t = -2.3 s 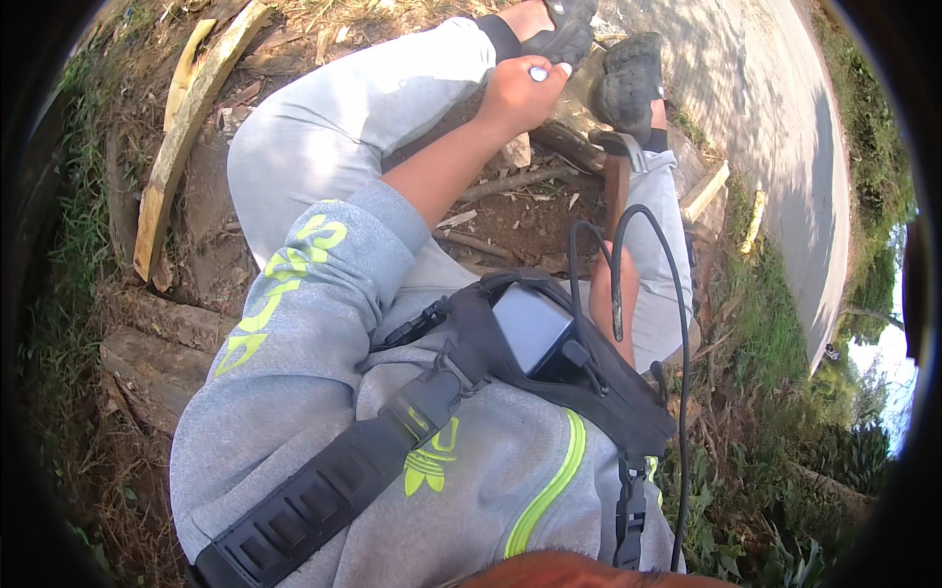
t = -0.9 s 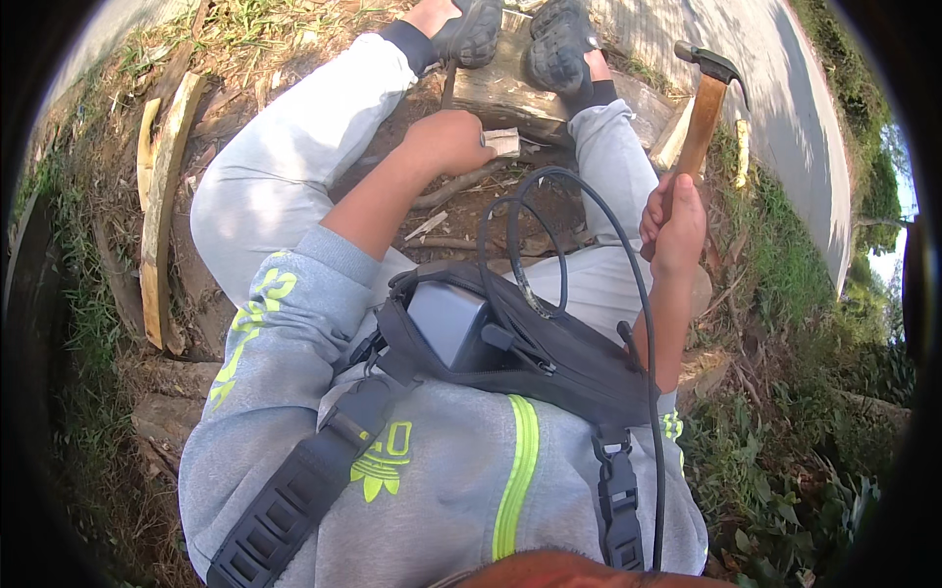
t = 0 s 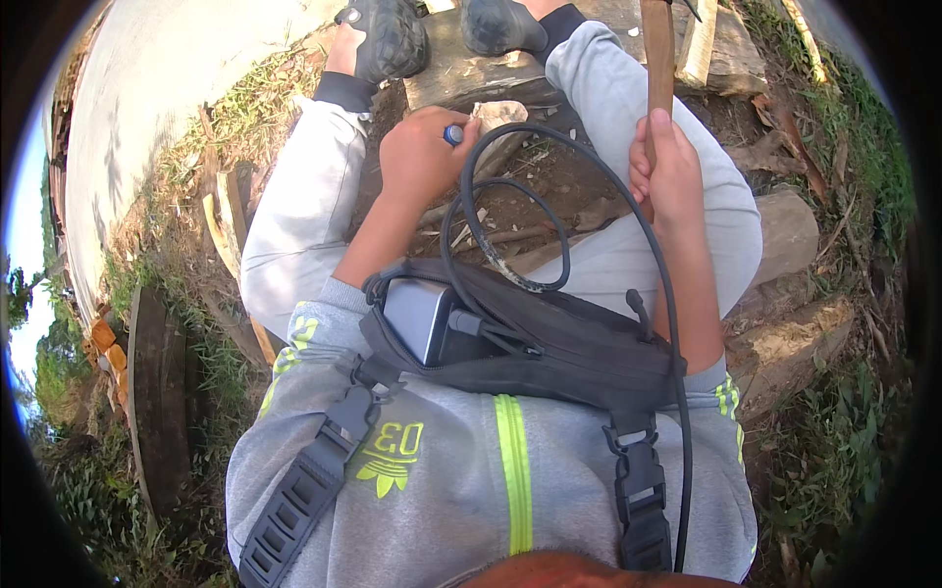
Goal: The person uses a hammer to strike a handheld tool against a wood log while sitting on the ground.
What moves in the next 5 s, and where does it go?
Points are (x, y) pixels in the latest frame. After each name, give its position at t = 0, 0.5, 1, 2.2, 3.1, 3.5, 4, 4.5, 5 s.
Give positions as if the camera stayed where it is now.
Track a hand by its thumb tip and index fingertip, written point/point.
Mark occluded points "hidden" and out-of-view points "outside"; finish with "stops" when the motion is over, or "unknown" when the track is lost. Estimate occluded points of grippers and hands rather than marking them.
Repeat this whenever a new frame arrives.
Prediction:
claw hammer with wooden handle: (659, 81) (660, 86) (657, 85) (632, 80) (603, 92) (595, 90) (584, 88) stops
chisel with dark blue handle: (453, 134) (379, 57) (376, 87) (423, 98) (350, 89) (357, 14) (344, 6) (349, 14) (353, 13)
small pale wood block: (499, 123) (440, 42) (434, 56) (454, 56) (446, 48) stops
left hand: (476, 125)/(463, 125) (409, 40)/(398, 50) (401, 66)/(400, 75) (444, 88)/(429, 83) outside/(321, 8) outside outside outside outside
right hand: (661, 110)/(639, 135) (659, 113)/(639, 136) (656, 113)/(635, 138) (635, 117)/(625, 145) (609, 125)/(606, 154) (602, 127)/(599, 155) (595, 127)/(592, 158) stops

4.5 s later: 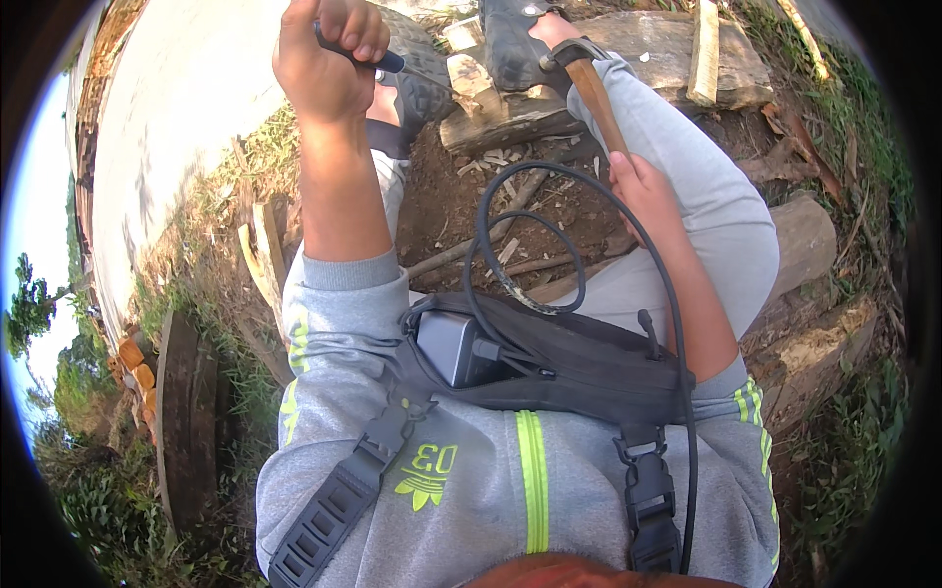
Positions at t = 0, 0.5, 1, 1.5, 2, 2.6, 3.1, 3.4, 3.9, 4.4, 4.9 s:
claw hammer with wooden handle: (602, 118) (602, 117) (601, 117) (601, 117) (600, 118) (600, 119) (601, 117) (599, 119) (601, 120) (601, 116) outside
chisel with dark blue handle: (386, 60) (388, 59) (388, 61) (398, 60) (400, 65) (402, 72) (397, 70) (384, 68) (396, 69) (401, 76) (376, 31)
left hand: outside/(321, 40) outside/(324, 30) outside/(332, 30) outside/(343, 24) unknown
right hand: (615, 155)/(614, 185) (614, 153)/(613, 185) (614, 153)/(613, 185) (614, 154)/(613, 185) (613, 154)/(613, 187) (613, 154)/(614, 186) (614, 155)/(615, 186) (612, 155)/(613, 185) (613, 155)/(615, 187) (616, 155)/(618, 185) (638, 82)/(654, 96)

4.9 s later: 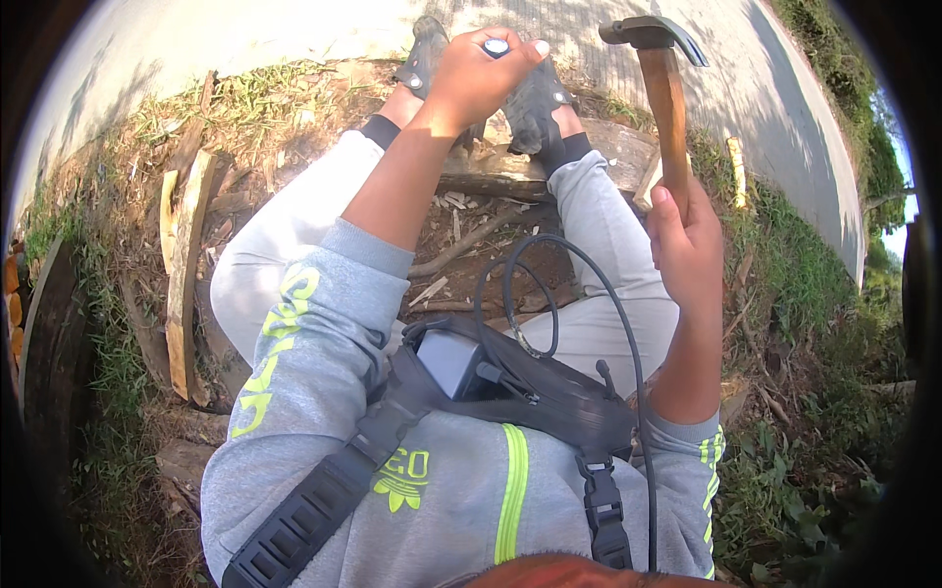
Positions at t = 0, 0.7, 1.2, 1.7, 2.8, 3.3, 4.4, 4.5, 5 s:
claw hammer with wooden handle: (671, 129) (635, 88) (616, 90) (604, 91) (698, 92) (687, 116) (646, 117) (636, 120) (640, 132)
chisel with dark blue handle: (492, 56) (512, 59) (502, 59) (494, 59) (469, 68) (474, 62) (481, 81) (473, 77) (498, 94)
left hand: (543, 54)/(523, 71) (545, 56)/(531, 74) (537, 62)/(528, 63) (530, 61)/(521, 65) (498, 57)/(502, 72) (512, 58)/(512, 78) (506, 66)/(504, 85) (504, 66)/(505, 83) (542, 101)/(529, 113)
right hand: (655, 189)/(651, 198) (673, 149)/(688, 131) (657, 151)/(673, 133) (642, 145)/(661, 129) (700, 168)/(701, 158) (689, 191)/(694, 176) (662, 189)/(673, 173) (657, 191)/(668, 169) (658, 202)/(672, 182)

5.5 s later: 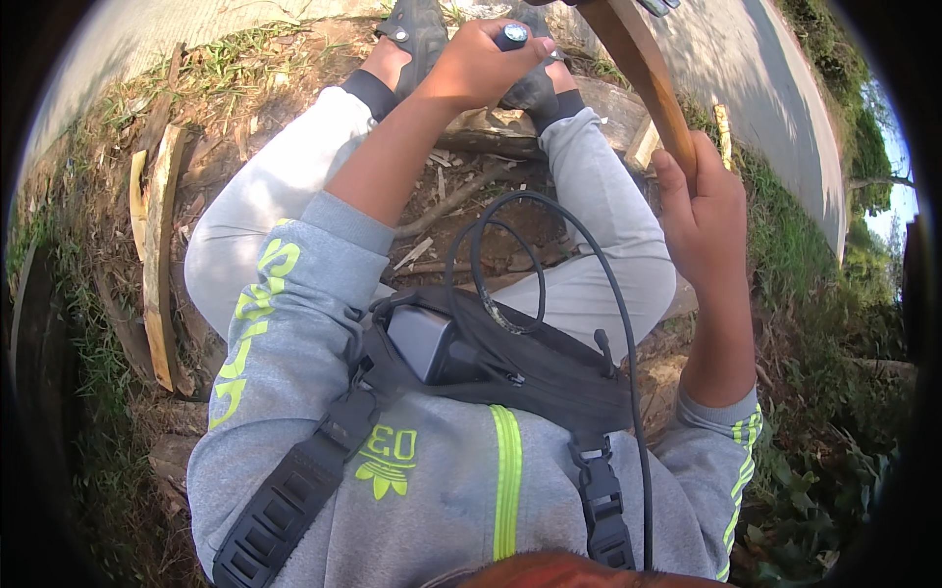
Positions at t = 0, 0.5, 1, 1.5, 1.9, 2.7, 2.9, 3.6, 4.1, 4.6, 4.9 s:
claw hammer with wooden handle: (652, 85) (662, 78) (656, 79) (686, 81) (607, 78) (651, 78) (615, 81) (729, 95) (706, 94) (695, 102) (694, 107)
chisel with dark blue handle: (509, 38) (502, 41) (503, 44) (498, 43) (496, 44) (501, 46) (496, 47) (463, 40) (463, 27) (460, 22) (474, 23)
left hand: (551, 47)/(531, 64) (544, 49)/(519, 68) (541, 53)/(523, 66) (534, 53)/(519, 64) (535, 50)/(520, 62) (534, 52)/(520, 59) (531, 51)/(515, 60) (504, 40)/(495, 58) (500, 21)/(494, 46) (498, 9)/(497, 36) (511, 15)/(507, 39)
right hand: (654, 154)/(669, 153) (637, 139)/(650, 146) (628, 138)/(644, 149) (634, 138)/(647, 145) (622, 133)/(636, 140) (620, 143)/(634, 149) (628, 139)/(639, 148) (692, 151)/(676, 164) (693, 153)/(675, 164) (681, 162)/(665, 170) (681, 163)/(665, 176)

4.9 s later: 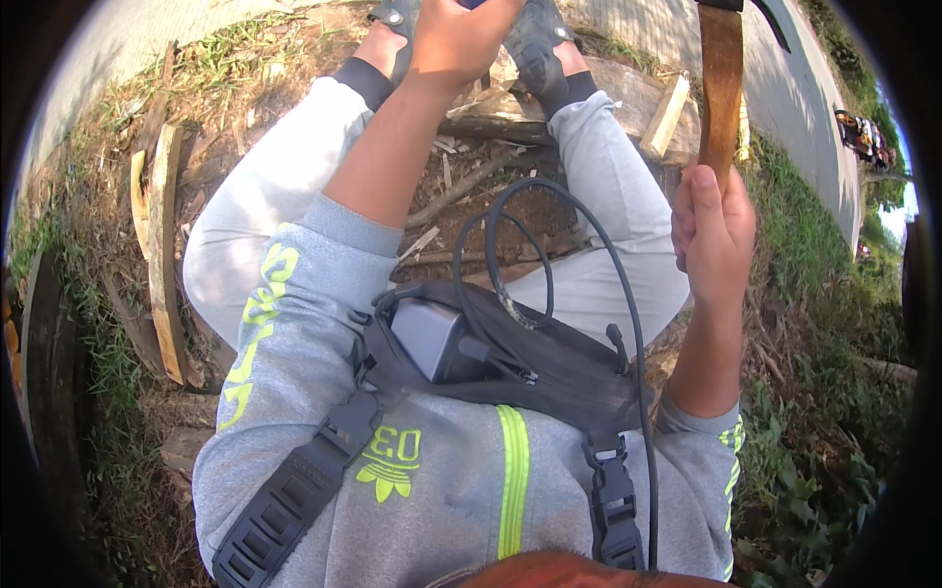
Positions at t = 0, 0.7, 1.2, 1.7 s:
claw hammer with wooden handle: (720, 100) (661, 67) (814, 73) (672, 72)
chisel with dark blue handle: (471, 3) (530, 2) (556, 20) (544, 21)
left hand: outside/(509, 20) (566, 4)/(550, 24) (591, 32)/(567, 43) (580, 34)/(560, 44)
right hand: (704, 162)/(686, 175) (696, 131)/(702, 145) (764, 134)/(739, 143) (694, 140)/(700, 150)

